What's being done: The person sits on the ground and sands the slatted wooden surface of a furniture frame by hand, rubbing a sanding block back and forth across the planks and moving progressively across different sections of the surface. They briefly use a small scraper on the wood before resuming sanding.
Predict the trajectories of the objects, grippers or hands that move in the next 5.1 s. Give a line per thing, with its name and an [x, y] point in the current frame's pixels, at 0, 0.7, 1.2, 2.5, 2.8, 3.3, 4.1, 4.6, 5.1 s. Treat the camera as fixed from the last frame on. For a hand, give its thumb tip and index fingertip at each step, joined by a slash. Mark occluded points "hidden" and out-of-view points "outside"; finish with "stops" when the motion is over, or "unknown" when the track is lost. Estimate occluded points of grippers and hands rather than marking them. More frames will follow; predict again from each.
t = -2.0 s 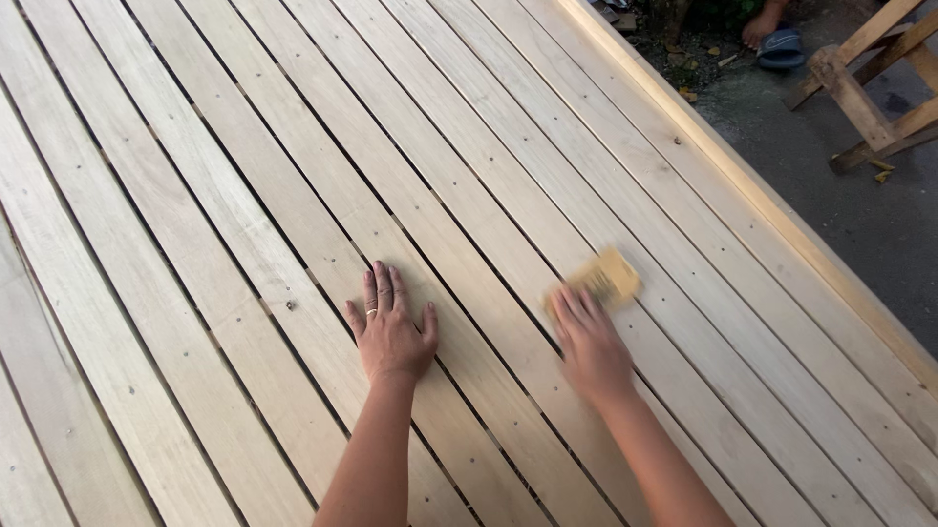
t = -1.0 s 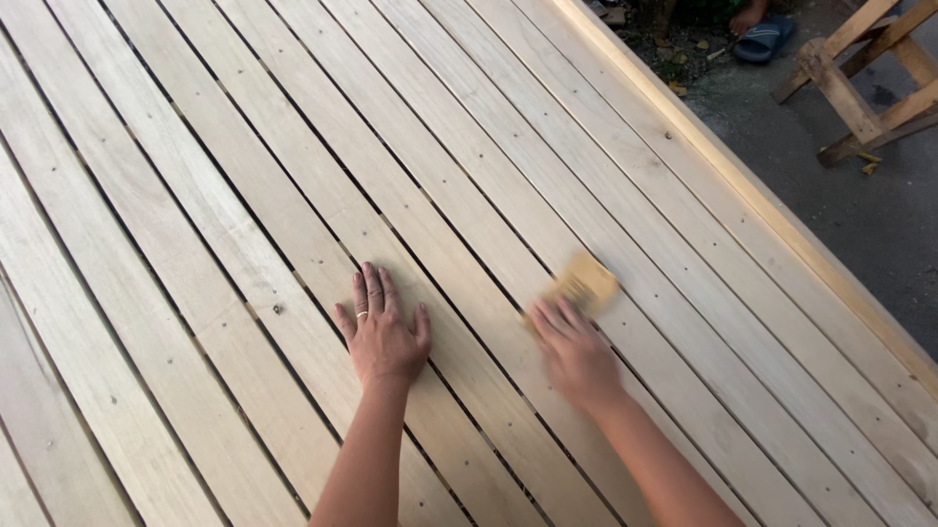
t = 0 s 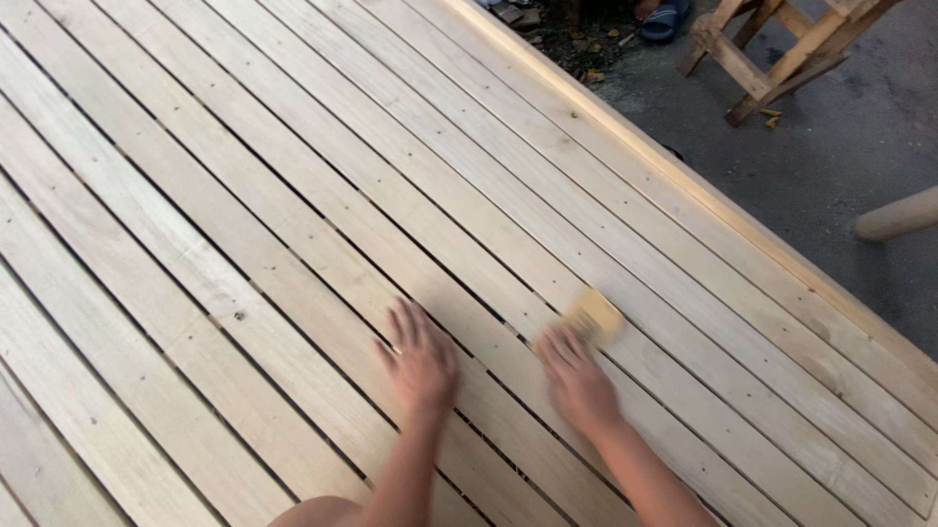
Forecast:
tan sandpaper sheet with dark grit side: [588, 321] [555, 308] [633, 395] [716, 456] [619, 368] [692, 477] [670, 414] [672, 451] [571, 330]
left hand: [446, 334]/[411, 301] [481, 360]/[454, 322] [479, 363]/[452, 324] [467, 367]/[440, 327] [465, 369]/[438, 327] [512, 396]/[482, 351] [511, 401]/[482, 355] [509, 400]/[481, 353] [502, 390]/[480, 349]
right hand: [553, 372]/[544, 339] [524, 359]/[512, 329] [602, 441]/[595, 406] [649, 468]/[672, 429] [543, 397]/[573, 360] [613, 477]/[643, 447] [601, 431]/[632, 399] [598, 464]/[629, 427] [517, 372]/[535, 335]

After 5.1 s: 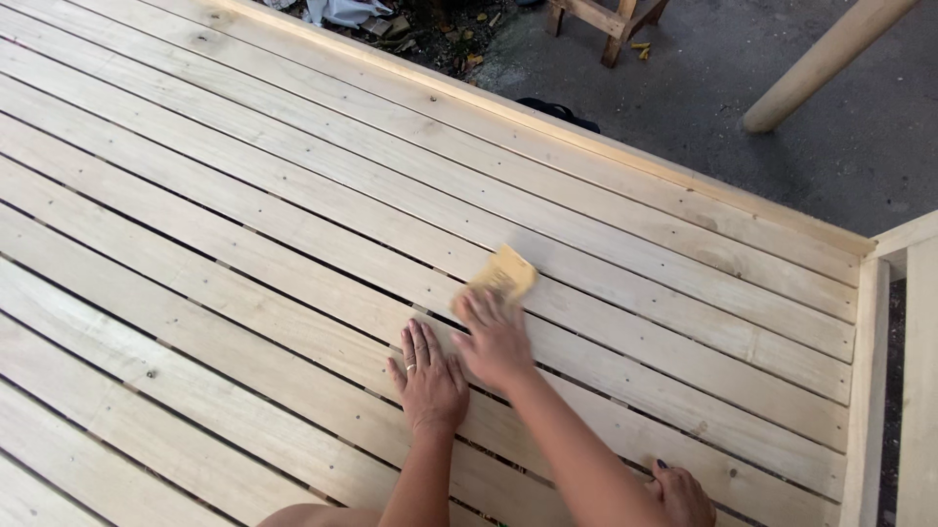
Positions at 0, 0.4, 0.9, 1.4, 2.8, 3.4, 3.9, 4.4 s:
tan sandpaper sheet with dark grit side: [497, 281] [576, 326] [528, 294] [420, 244] [422, 240] [304, 271] [294, 278] [349, 311]
left hand: [450, 356]/[420, 325] [457, 356]/[424, 324] [412, 336]/[377, 308] [368, 330]/[326, 314] [385, 311]/[334, 291] [309, 291]/[298, 281] [316, 290]/[290, 262] [360, 338]/[359, 296]
right hand: [458, 335]/[467, 296] [530, 383]/[538, 341] [503, 357]/[498, 316] [394, 310]/[390, 272] [418, 279]/[418, 271] [392, 269]/[392, 253] [420, 309]/[424, 290] [413, 310]/[422, 283]

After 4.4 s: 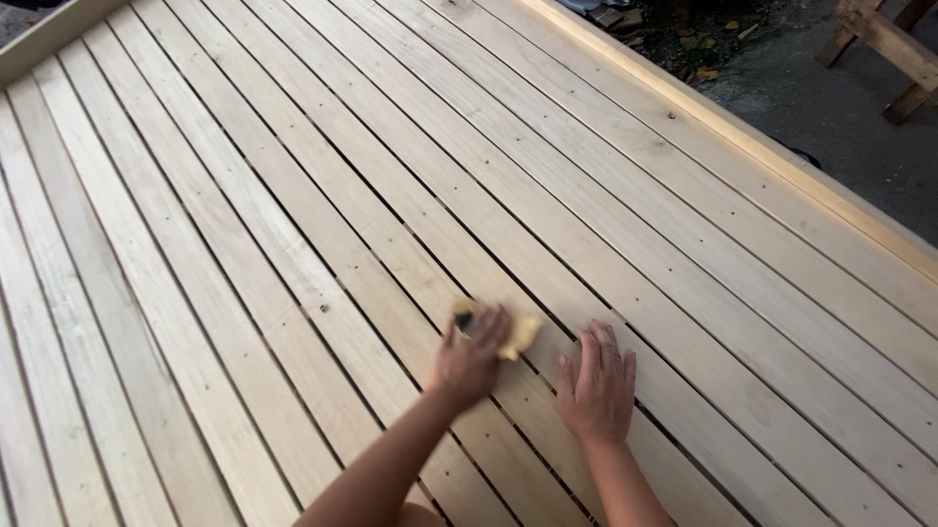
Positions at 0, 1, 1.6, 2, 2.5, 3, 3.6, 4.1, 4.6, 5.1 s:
tan sandpaper sheet with dark grit side: [495, 326] [426, 218] [420, 217] [448, 303] [485, 299] [486, 267] [476, 296] [466, 291] [475, 307] [536, 323]
left hand: [496, 358]/[511, 315] [447, 231]/[433, 196] [446, 228]/[434, 196] [458, 331]/[464, 291] [487, 324]/[497, 279] [503, 286]/[498, 248] [492, 318]/[492, 275] [481, 319]/[485, 284] [488, 331]/[494, 294] [543, 350]/[548, 313]
right hand: [565, 355]/[583, 329] [558, 357]/[581, 324] [559, 360]/[581, 328] [558, 359]/[580, 325] [567, 354]/[583, 324] [641, 413]/[675, 381] [647, 410]/[675, 382] [644, 413]/[674, 385] stops

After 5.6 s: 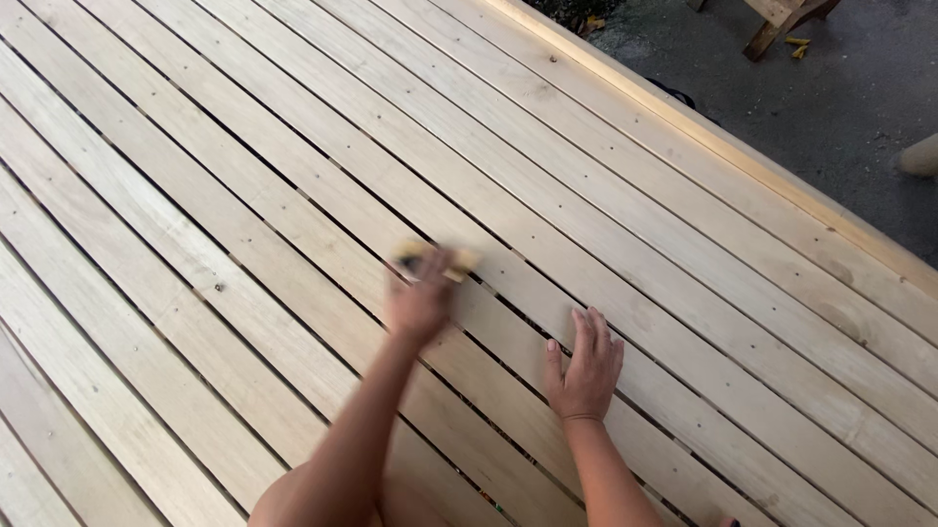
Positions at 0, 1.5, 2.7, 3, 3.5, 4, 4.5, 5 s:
tan sandpaper sheet with dark grit side: [435, 261] [497, 305] [485, 302] [368, 181] [519, 326] [342, 169] [573, 351] [446, 227]
left hand: [444, 287]/[447, 251] [363, 264]/[350, 263] [320, 296]/[286, 265] [319, 297]/[285, 266] [321, 293]/[286, 260] [319, 296]/[287, 264] [327, 282]/[275, 255] [425, 299]/[393, 274]
right hand: [551, 338]/[578, 308] [514, 318]/[505, 282] [480, 335]/[471, 292] [360, 215]/[355, 179] [516, 360]/[503, 315] [328, 200]/[325, 163] [553, 379]/[557, 336] [428, 261]/[420, 229]

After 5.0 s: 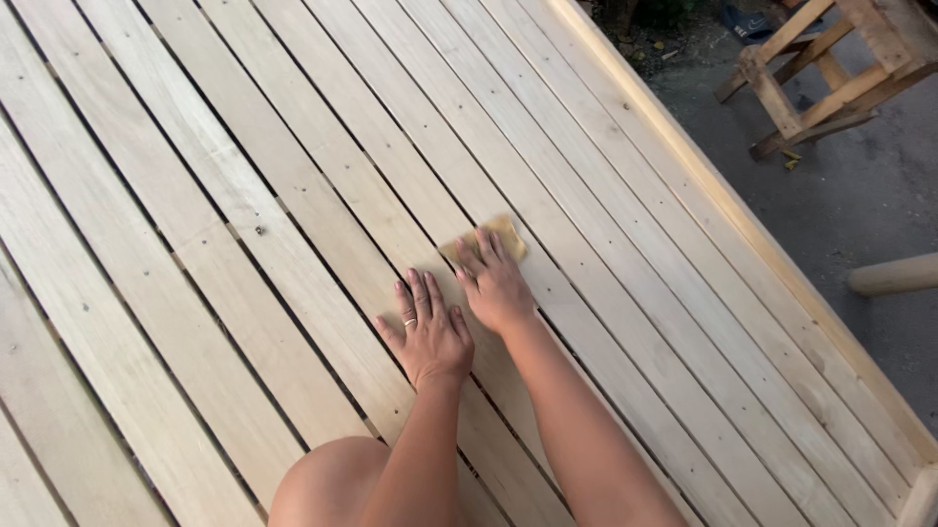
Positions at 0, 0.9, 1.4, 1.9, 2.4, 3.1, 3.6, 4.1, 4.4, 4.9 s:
tan sandpaper sheet with dark grit side: [485, 244] [492, 256] [592, 423] [548, 365] [531, 313] [539, 341] [588, 448] [514, 297] [556, 391] [556, 361]
right hand: [459, 272]/[458, 238] [470, 284]/[465, 254] [569, 450]/[566, 409] [523, 399]/[525, 360] [501, 343]/[509, 304] [512, 371]/[513, 335] [557, 476]/[565, 429] [486, 327]/[489, 290] [531, 442]/[547, 377] [519, 393]/[604, 376]

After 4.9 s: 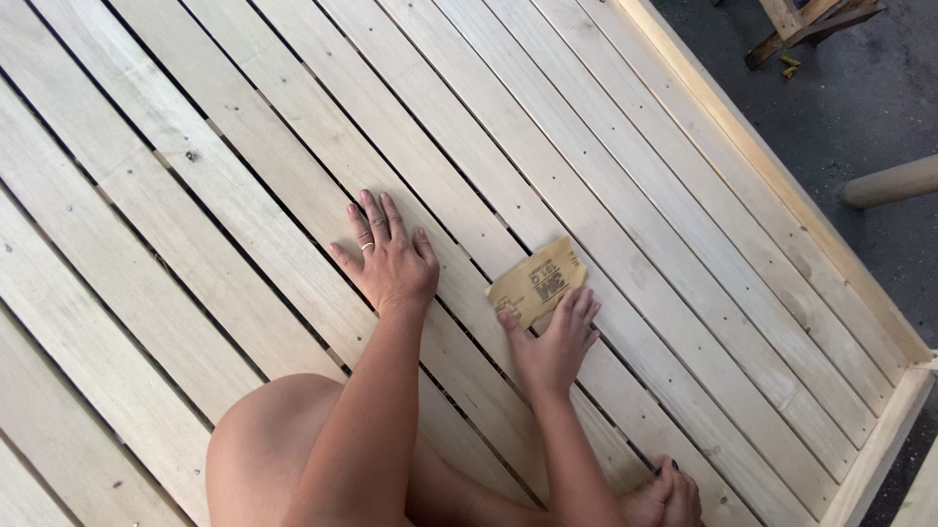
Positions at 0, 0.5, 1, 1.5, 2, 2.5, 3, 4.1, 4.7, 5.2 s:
tan sandpaper sheet with dark grit side: [536, 281] [578, 239] [579, 229] [518, 225] [533, 215] [527, 222] [496, 239] [477, 227] [469, 222] [489, 247]
right hand: [498, 315]/[586, 294] [534, 256]/[610, 266] [540, 263]/[591, 250] [522, 235]/[546, 219] [523, 219]/[536, 220] [517, 229]/[532, 229] [515, 226]/[524, 226] [503, 226]/[512, 219] [503, 227]/[507, 218] [508, 239]/[514, 231]

